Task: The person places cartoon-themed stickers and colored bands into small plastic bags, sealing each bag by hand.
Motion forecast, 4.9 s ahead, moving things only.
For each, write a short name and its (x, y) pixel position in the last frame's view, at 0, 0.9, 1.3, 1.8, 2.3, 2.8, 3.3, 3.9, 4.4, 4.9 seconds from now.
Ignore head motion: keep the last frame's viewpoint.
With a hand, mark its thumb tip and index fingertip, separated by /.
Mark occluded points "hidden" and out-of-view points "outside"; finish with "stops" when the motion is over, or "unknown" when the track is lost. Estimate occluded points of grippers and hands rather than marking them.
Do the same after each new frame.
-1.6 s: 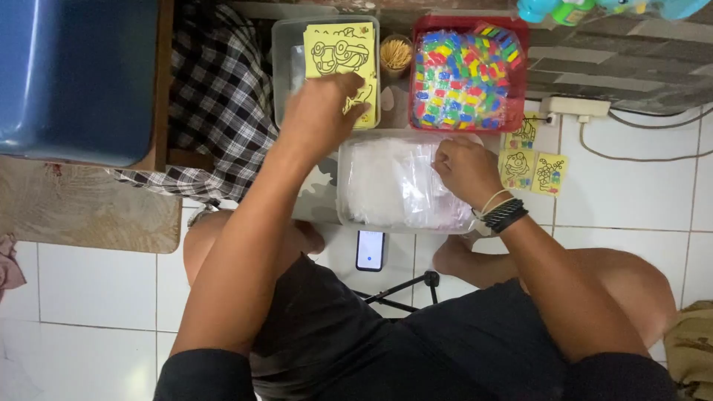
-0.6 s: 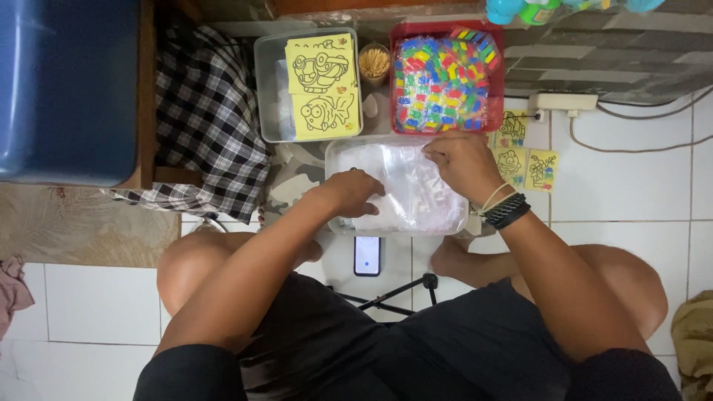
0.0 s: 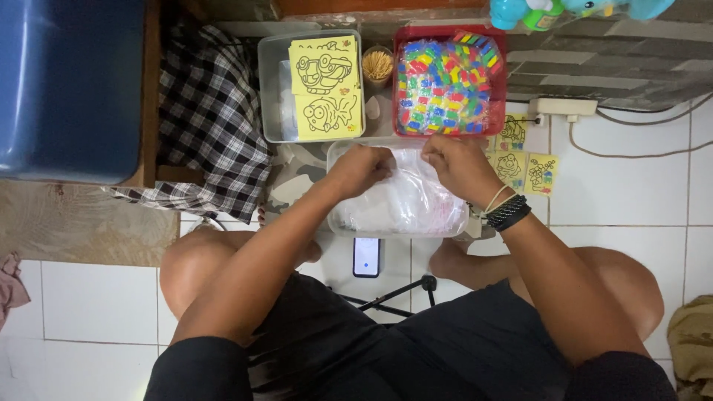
clear plastic bag: (410, 176) (392, 117) (356, 132) (253, 39) (226, 19) (243, 32) (336, 86) (367, 123) (357, 128) (357, 118)
yellow car sticker card: (323, 74) (323, 74) (323, 74) (323, 74) (324, 70) (344, 87) (424, 6) (414, 31) (388, 68) (370, 92)
left hand: (385, 176)/(391, 165) (387, 140)/(388, 126) (355, 132)/(353, 116) (248, 81)/(240, 66) (237, 69)/(229, 53) (254, 79)/(246, 58) (331, 119)/(329, 102) (359, 132)/(362, 109) (355, 142)/(355, 123) (351, 131)/(354, 118)
right hand: (428, 159)/(424, 158) (418, 102)/(426, 65) (365, 131)/(370, 116) (352, 95)/(348, 81) (340, 84)/(348, 84) (363, 82)/(364, 66) (460, 38)/outside (451, 53)/outside (433, 50)/(433, 15) (407, 74)/(412, 51)

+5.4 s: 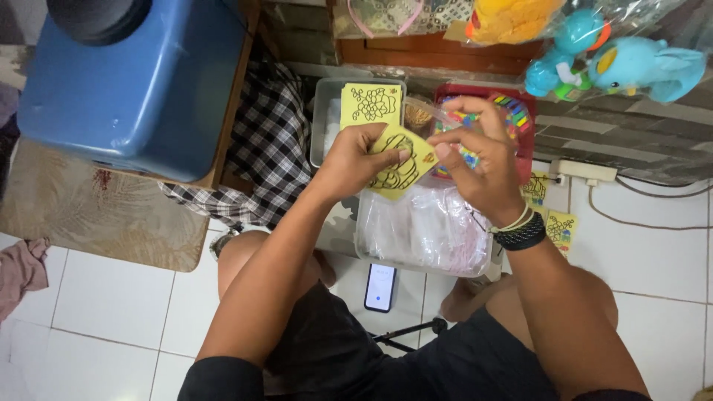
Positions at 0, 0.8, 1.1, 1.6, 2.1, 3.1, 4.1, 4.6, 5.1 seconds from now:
clear plastic bag: (408, 149) (416, 138) (410, 134) (391, 113) (385, 101) (428, 138) (424, 129) (384, 98) (359, 83)
yellow car sticker card: (399, 162) (406, 156) (399, 148) (380, 131) (369, 118) (412, 147) (409, 146) (372, 116) (331, 102)
strip of colored bands: hidden hidden hidden hidden hidden (457, 132) (420, 142) (378, 136) (354, 126)
left hand: (404, 160)/(402, 153) (394, 161)/(399, 148) (388, 153)/(386, 148) (371, 138)/(370, 132) (369, 127)/(366, 116) (394, 154)/(392, 143) (406, 153)/(409, 146) (365, 113)/(367, 105) (342, 100)/(343, 93)
right hand: (437, 142)/(428, 142) (441, 134)/(443, 129) (440, 133)/(444, 128) (486, 154)/(490, 141) (485, 160)/(491, 149) (461, 138)/(462, 119) (456, 124)/(458, 117) (459, 85)/(461, 69) (424, 114)/(416, 110)

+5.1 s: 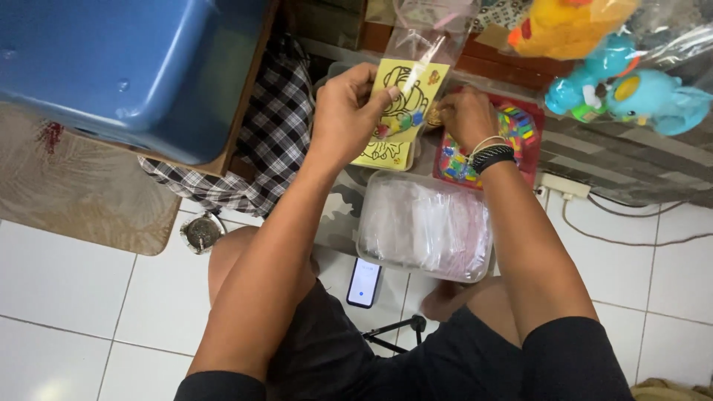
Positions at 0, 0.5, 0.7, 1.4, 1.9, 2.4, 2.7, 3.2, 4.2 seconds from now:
clear plastic bag: (414, 76) (413, 75) (412, 74) (427, 80) (456, 146) (464, 152) (464, 156) (459, 152) (465, 145)
yellow car sticker card: (404, 99) (406, 96) (404, 96) (414, 102) (436, 154) (444, 159) (447, 166) (439, 162) (444, 155)
strip of colored bands: (400, 124) (399, 121) (398, 120) (405, 128) (428, 171) (433, 177) (434, 182) (427, 179) (431, 172)
wooden toothpick: hidden hidden hidden (518, 107) (522, 127) (500, 142) (479, 165) (461, 164) (458, 157)
left hand: (392, 92)/(394, 85) (392, 90)/(393, 80) (389, 90)/(392, 75) (401, 101)/(400, 85) (427, 153)/(427, 142) (433, 159)/(433, 150) (435, 166)/(440, 153) (431, 160)/(440, 146) (434, 151)/(433, 142)
right hand: (449, 113)/(440, 108) (445, 108)/(454, 110) (447, 105)/(450, 106) (548, 104)/(549, 103) (550, 124)/(549, 127) (519, 133)/(520, 135) (497, 145)/(499, 145) (508, 137)/(507, 139) (523, 134)/(522, 134)

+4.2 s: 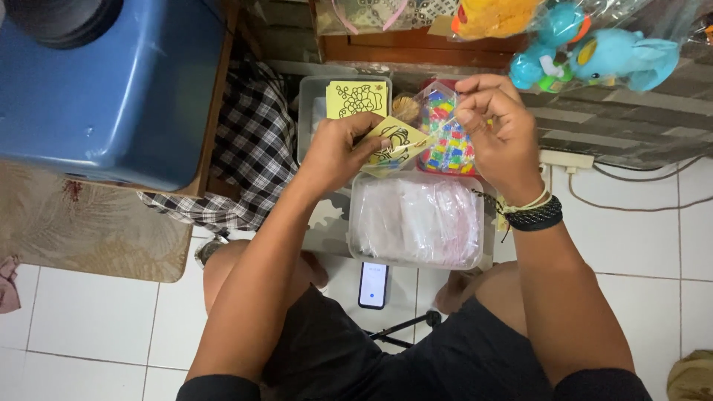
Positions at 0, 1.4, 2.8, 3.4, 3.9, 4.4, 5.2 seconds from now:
clear plastic bag: (410, 134) (411, 128) (410, 127) (399, 126) (397, 137) (408, 147) (433, 135)
yellow car sticker card: (394, 146) (404, 145) (407, 145) (397, 139) (396, 138) (408, 147) (433, 135)
strip of colored bands: (385, 164) (401, 165) (407, 159) (395, 154) (395, 151) (415, 164) (449, 158)
left hand: (384, 144)/(382, 136) (393, 136)/(394, 129) (390, 125)/(373, 68) (388, 123)/(395, 101) (381, 126)/(384, 113) (382, 136)/(385, 126) (381, 129)/(382, 117)
right hand: (458, 115)/(458, 115) (448, 122)/(461, 82) (453, 113)/(442, 118) (435, 113)/(470, 56) (422, 127)/(428, 119) (434, 117)/(438, 116) (471, 129)/(473, 125)

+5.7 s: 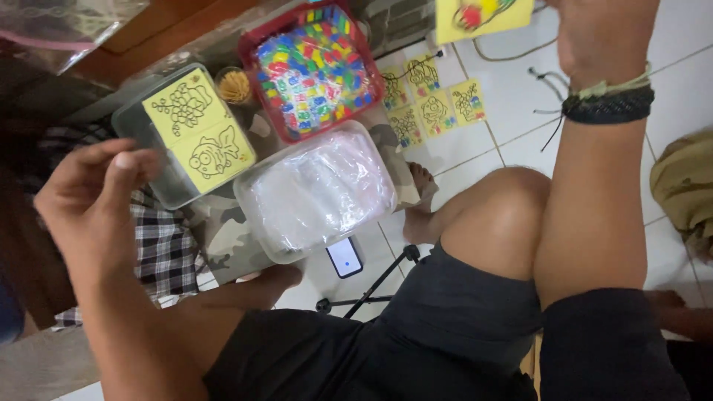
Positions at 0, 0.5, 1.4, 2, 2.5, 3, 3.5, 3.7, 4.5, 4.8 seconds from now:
clear plastic bag: (483, 16) (438, 114) (383, 90) (380, 91) (386, 83) hidden hidden hidden hidden hidden
yellow car sticker card: (483, 16) (438, 114) (383, 90) (380, 91) (386, 83) hidden hidden hidden hidden hidden
strip of colored bands: (481, 11) (441, 130) (390, 101) (385, 103) hidden hidden hidden hidden hidden hidden
clear plastic bag: hidden hidden hidden hidden hidden hidden hidden (333, 176) (267, 197) (224, 161)
left hand: (131, 160)/(125, 149) (143, 187)/(140, 174) (158, 182)/(155, 176) (164, 183)/(159, 177) (195, 178)/(183, 169) (273, 189)/(274, 178) (197, 193)/(197, 178) (198, 196)/(198, 181) (250, 198)/(221, 146) (225, 177)/(233, 163)
right hand: outside (457, 111)/(457, 105) (398, 85)/(397, 83) (395, 81)/(398, 82) (427, 86)/(419, 83) (332, 134)/(329, 135) (324, 186)/(337, 161) (333, 173)/(338, 165) (252, 169)/(253, 176) (217, 148)/(200, 130)

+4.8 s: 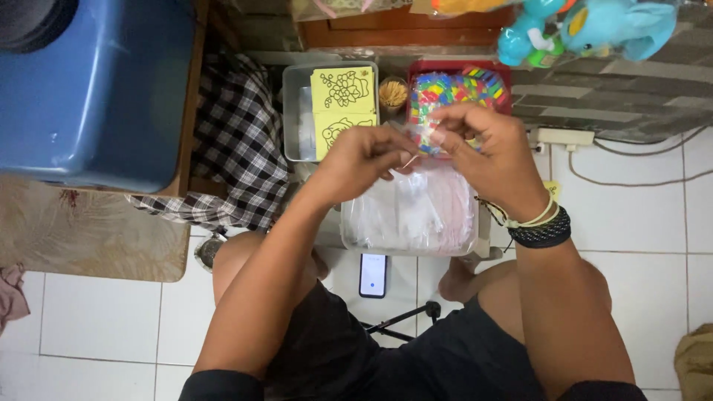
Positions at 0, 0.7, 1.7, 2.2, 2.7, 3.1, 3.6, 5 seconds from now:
clear plastic bag: (419, 147) (404, 142) (284, 68) (282, 62) (281, 58) (284, 59) (358, 126) (379, 169)
yellow fish sticker card: (340, 129) (340, 129) (340, 129) (340, 129) (340, 129) (342, 133) (444, 96) (417, 124)
left hand: (404, 159)/(413, 152) (396, 145)/(397, 134) (278, 102)/(278, 93) (280, 96)/(279, 86) (279, 97)/(280, 84) (281, 97)/(283, 84) (330, 144)/(338, 131) (368, 165)/(375, 152)
right hand: (432, 136)/(429, 118) (414, 156)/(418, 145) (347, 149)/(359, 117) (356, 139)/(357, 119) (360, 148)/(359, 119) (360, 137)/(365, 127) (472, 92)/(473, 81) (451, 103)/(450, 82)

